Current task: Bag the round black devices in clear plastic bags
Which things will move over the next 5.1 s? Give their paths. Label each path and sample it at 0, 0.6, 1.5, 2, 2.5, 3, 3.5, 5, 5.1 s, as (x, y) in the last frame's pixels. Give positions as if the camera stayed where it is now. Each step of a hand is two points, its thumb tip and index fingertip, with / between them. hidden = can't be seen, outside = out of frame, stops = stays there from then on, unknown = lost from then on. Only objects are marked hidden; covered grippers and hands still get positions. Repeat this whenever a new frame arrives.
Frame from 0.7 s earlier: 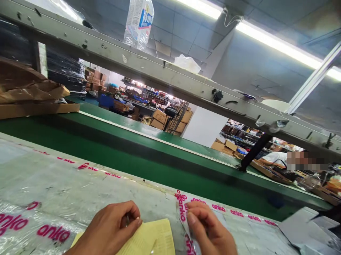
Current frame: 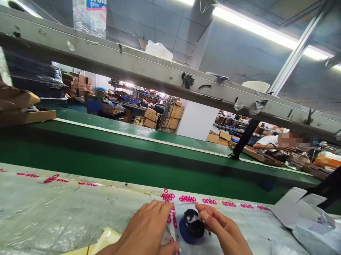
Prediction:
left hand: (168, 249)/(174, 209) (186, 242)/(182, 193) (185, 239)/(184, 194) stops
right hand: (202, 209)/(196, 211) (197, 209)/(194, 221) (195, 207)/(194, 221) (195, 208)/(198, 223) (195, 208)/(194, 219) (195, 207)/(195, 221) (195, 207)/(195, 224) (200, 217)/(189, 217) (200, 219)/(190, 214)

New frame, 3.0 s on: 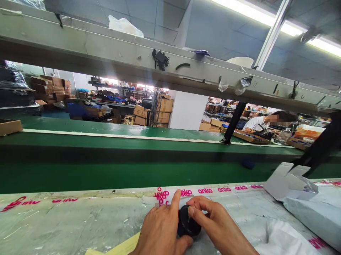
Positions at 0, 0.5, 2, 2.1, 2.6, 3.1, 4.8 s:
round black device with blue base: (188, 221) (188, 221) (186, 221) (186, 221) (188, 223) (188, 222) (179, 219)
left hand: (182, 242)/(178, 191) (181, 242)/(178, 192) (181, 240)/(178, 192) (181, 241)/(179, 193) (186, 249)/(180, 195) (181, 240)/(180, 190) (174, 240)/(177, 191)
right hand: (189, 205)/(191, 220) (189, 204)/(191, 223) (195, 215)/(185, 215) (196, 217)/(185, 212) (190, 209)/(190, 220) (192, 210)/(191, 224) (193, 214)/(184, 225)

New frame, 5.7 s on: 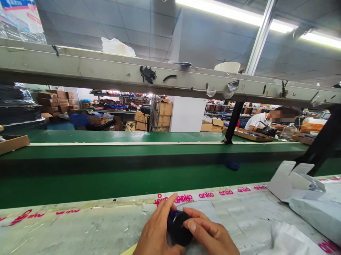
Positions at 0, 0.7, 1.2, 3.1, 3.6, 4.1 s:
left hand: (175, 249)/(177, 198) (173, 251)/(176, 198) (174, 250)/(176, 198) (176, 232)/(175, 201) (176, 231)/(175, 201) (176, 248)/(176, 200)

